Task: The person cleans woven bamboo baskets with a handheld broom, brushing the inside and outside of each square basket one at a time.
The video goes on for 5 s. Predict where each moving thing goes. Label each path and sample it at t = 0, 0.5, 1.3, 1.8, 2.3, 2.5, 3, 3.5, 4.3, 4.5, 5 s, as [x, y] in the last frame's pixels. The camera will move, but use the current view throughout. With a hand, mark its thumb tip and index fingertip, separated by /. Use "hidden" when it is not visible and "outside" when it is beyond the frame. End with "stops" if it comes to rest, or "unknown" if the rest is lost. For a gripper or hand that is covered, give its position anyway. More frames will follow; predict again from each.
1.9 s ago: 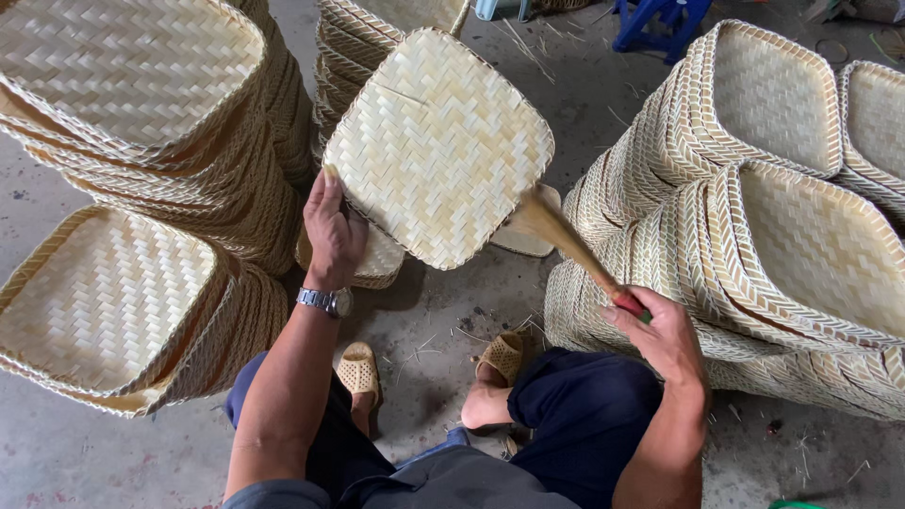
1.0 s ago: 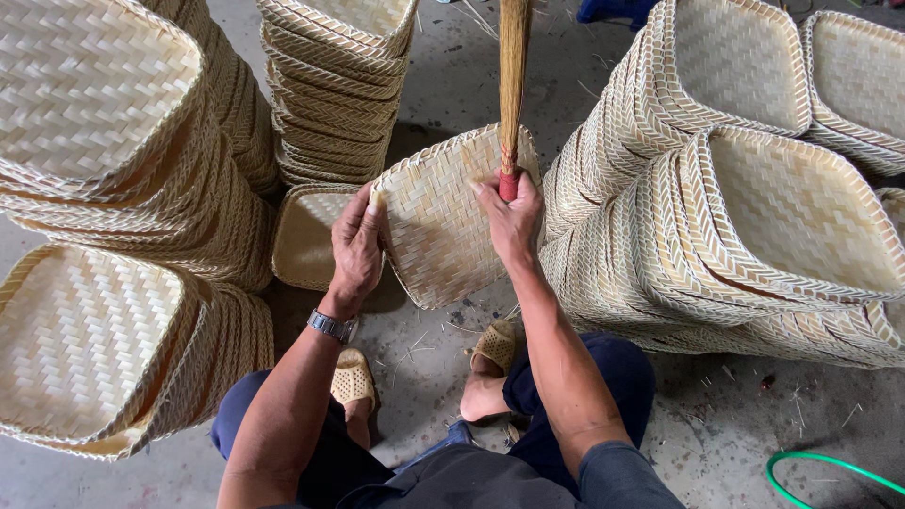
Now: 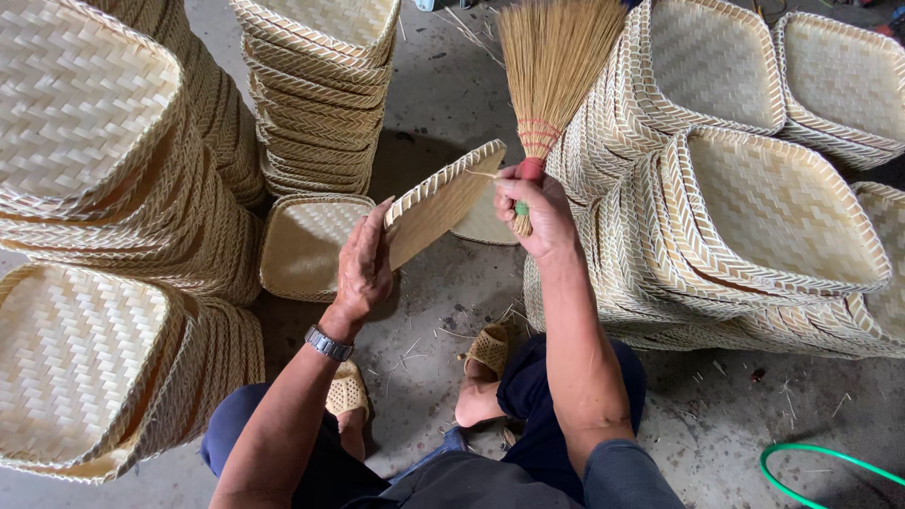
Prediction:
straw hand broom with red handle: [543, 113] [551, 146] [529, 132] [448, 177] [471, 147] [523, 146] [565, 149] [540, 159] [516, 192] [463, 227] [477, 254]
square woven bamboo basket: [441, 202] [441, 190] [429, 210] [417, 225] [413, 225] [423, 222] [411, 194] [435, 200] [435, 210] [431, 219] [465, 199]
left hand: [386, 236]/[387, 202] [397, 241]/[399, 208] [414, 268]/[424, 234] [430, 286]/[447, 243] [429, 278]/[440, 237] [432, 274]/[443, 241] [434, 283]/[453, 247] [433, 262]/[417, 220] [386, 239]/[388, 231] [394, 237]/[391, 238] [428, 205]/[426, 205]
right hand: [505, 186]/[505, 180] [495, 206]/[500, 206] [498, 202]/[493, 198] [488, 229]/[494, 222] [485, 211]/[488, 210] [491, 213]/[487, 212] [515, 205]/[515, 198] [507, 217]/[513, 227] [520, 245]/[532, 252] [483, 274]/[502, 272] [514, 299]/[520, 269]

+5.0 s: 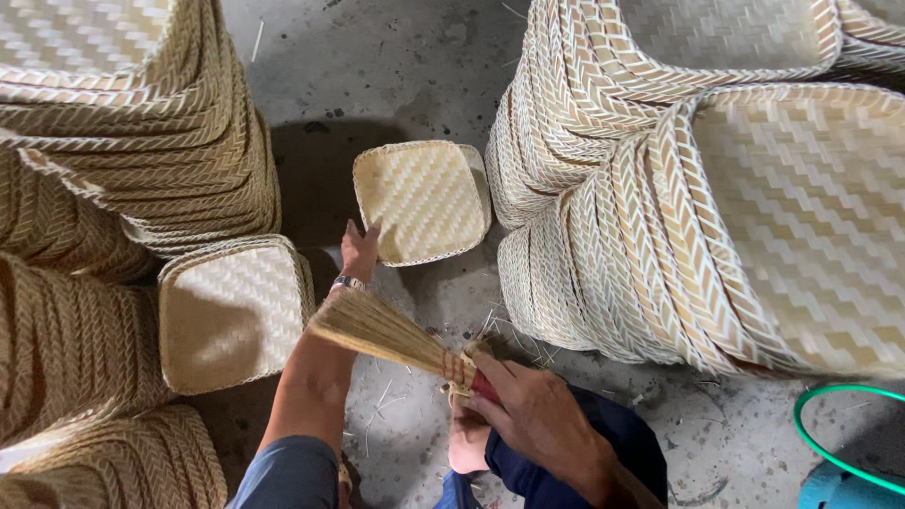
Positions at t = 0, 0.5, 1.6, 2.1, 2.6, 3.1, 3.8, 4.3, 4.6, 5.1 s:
straw hand broom with red handle: [413, 348] [423, 366] [447, 317] [420, 326] [502, 244] [462, 271] [239, 338] [205, 294] [357, 334] [369, 352]
square woven bamboo basket: [419, 202] [427, 197] [439, 211] stops
square woven bamboo basket: [78, 31] [78, 31] [78, 31] outside [264, 273] [339, 373] [258, 345] [249, 305] [222, 306] [172, 306]
left hand: [374, 225]/[374, 221] [391, 243]/[394, 245] [327, 227]/[309, 212] [119, 78]/[131, 88] [356, 427]/[374, 403] [202, 388]/[121, 344] [107, 410]/[153, 362] [146, 372]/[168, 329] [94, 392]/[132, 345] [39, 398]/[90, 349]
right hand: [472, 406]/[476, 355] [486, 417]/[493, 367] [497, 384]/[503, 333] [470, 380]/[480, 359] [466, 336]/[462, 329] [447, 358]/[462, 365] [323, 350]/[316, 319] [305, 367]/[296, 333] [415, 343]/[431, 348] [410, 372]/[433, 375]

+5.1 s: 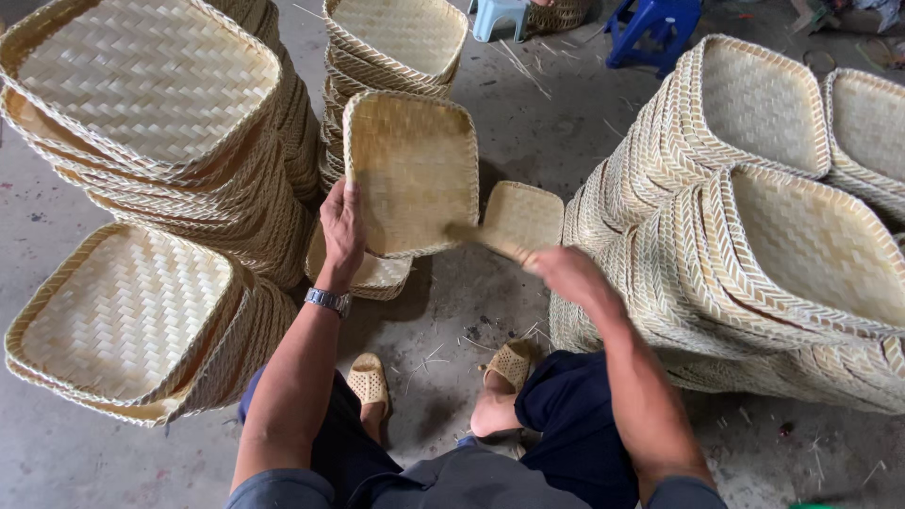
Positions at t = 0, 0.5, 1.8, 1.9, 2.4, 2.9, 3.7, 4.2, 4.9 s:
straw hand broom with red handle: [501, 246] [435, 266] [526, 226] [509, 218] [454, 246] [439, 278] [475, 245] [565, 193] [557, 184]
square woven bamboo basket: [412, 174] [424, 174] [455, 243] [453, 244] [452, 229] [436, 185] [425, 193] [475, 204] [473, 210]
left hand: [350, 182]/[364, 178] [366, 182]/[376, 184] [450, 238]/[451, 235] [448, 238]/[450, 228] [433, 226]/[440, 217] [390, 188]/[398, 176] [383, 191]/[389, 176] [474, 288]/[492, 267] [383, 199]/[393, 204]
right hand: [525, 262]/[532, 276] [480, 292]/[467, 282] [524, 279]/[533, 261] [531, 275]/[539, 248] [504, 285]/[491, 289] [489, 295]/[477, 297] [501, 272]/[495, 279] [533, 246]/[537, 253] [559, 233]/[581, 218]

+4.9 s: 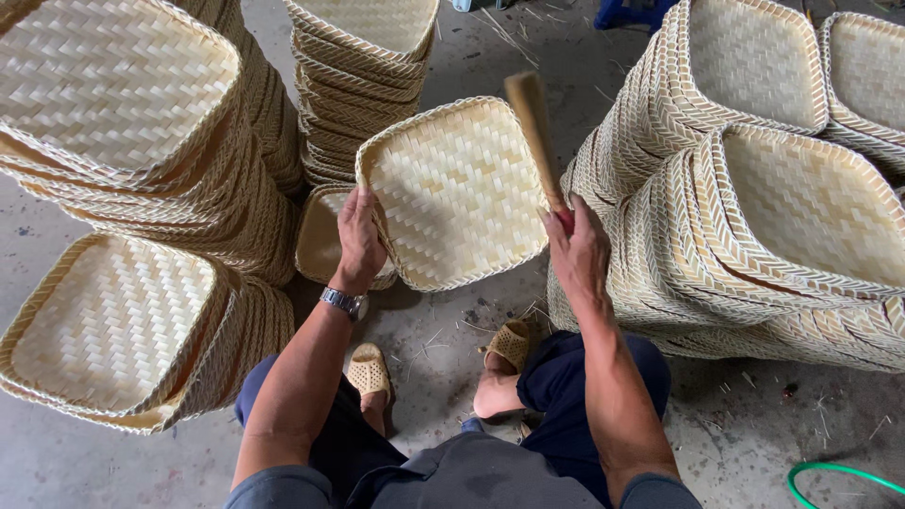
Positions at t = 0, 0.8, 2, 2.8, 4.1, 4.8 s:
straw hand broom with red handle: [542, 158] [570, 194] [522, 247] [550, 216] [470, 186] [400, 166]
square woven bamboo basket: [455, 194] [429, 205] [498, 190] [513, 191] stops
square woven bamboo basket: [365, 18] [365, 18] [365, 18] [365, 18] [408, 130] [427, 183]
left hand: [364, 189]/[375, 194] [383, 212]/[380, 217] [474, 222]/[461, 224] [417, 161]/[412, 157] [356, 192]/[346, 171] [379, 212]/[373, 190]
right hand: [547, 210]/[570, 192] [580, 242]/[594, 226] [559, 291]/[564, 266] [566, 260]/[576, 242] [496, 233]/[493, 223] [441, 212]/[442, 213]

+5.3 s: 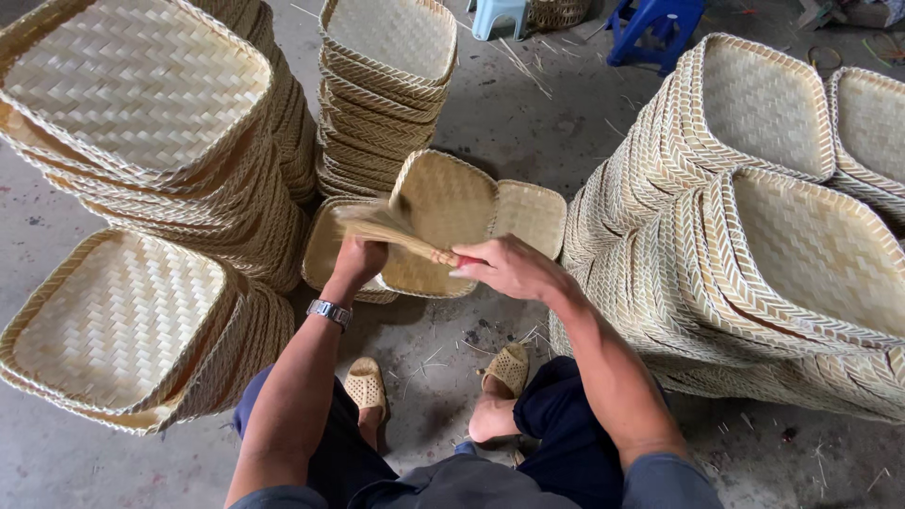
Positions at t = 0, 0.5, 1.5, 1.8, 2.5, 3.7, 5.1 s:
straw hand broom with red handle: [410, 243] [532, 192] [507, 213] [449, 235] [535, 163] [539, 231] [524, 261]
square woven bamboo basket: [438, 223] [454, 252] [431, 237] [435, 227] [418, 208] [485, 242] [514, 197]
left hand: [391, 227]/[389, 213] [396, 221]/[404, 201] [411, 216]/[419, 203] [402, 206]/[410, 201] [359, 184]/[368, 173] [485, 318]/[495, 304] [460, 224]/[459, 222]
right hand: [463, 265]/[457, 258] [520, 256]/[525, 251] [532, 252]/[531, 249] [474, 270]/[469, 282] [554, 217]/[549, 203] [519, 281]/[531, 292] [555, 314]/[569, 313]

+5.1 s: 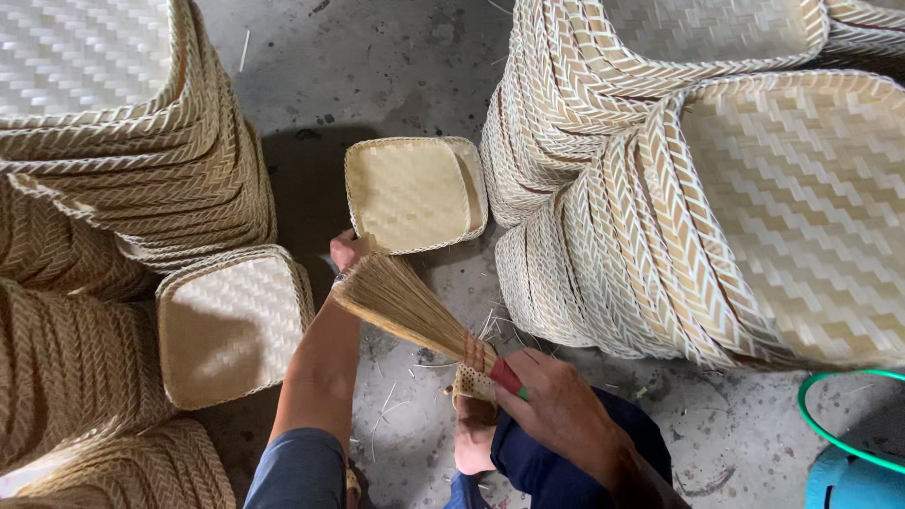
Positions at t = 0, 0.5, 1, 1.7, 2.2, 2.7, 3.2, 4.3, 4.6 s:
straw hand broom with red handle: [431, 325] [442, 334] [453, 315] [447, 284] [477, 253] [484, 265] [396, 273] [284, 425] [228, 335]
square woven bamboo basket: [407, 195] [429, 183] [435, 200] stops
square woven bamboo basket: [82, 54] [82, 54] [82, 54] [41, 38] [133, 207] [338, 361] [300, 354] [169, 309] [250, 346]
left hand: [371, 234]/[369, 231] [387, 222]/[385, 218] [385, 224]/[363, 217] [138, 116]/[139, 125] [264, 286]/[273, 273] [362, 446]/[386, 417] [179, 376]/[202, 344] [78, 391]/[61, 350] [159, 373]/[151, 334]
right hand: [495, 390]/[512, 378] [507, 396]/[519, 376] [512, 384]/[519, 364] [478, 363]/[501, 352] [475, 344]/[483, 336] [454, 358]/[472, 348] [425, 354]/[455, 334] [345, 433]/[341, 409] [308, 389]/[308, 363]

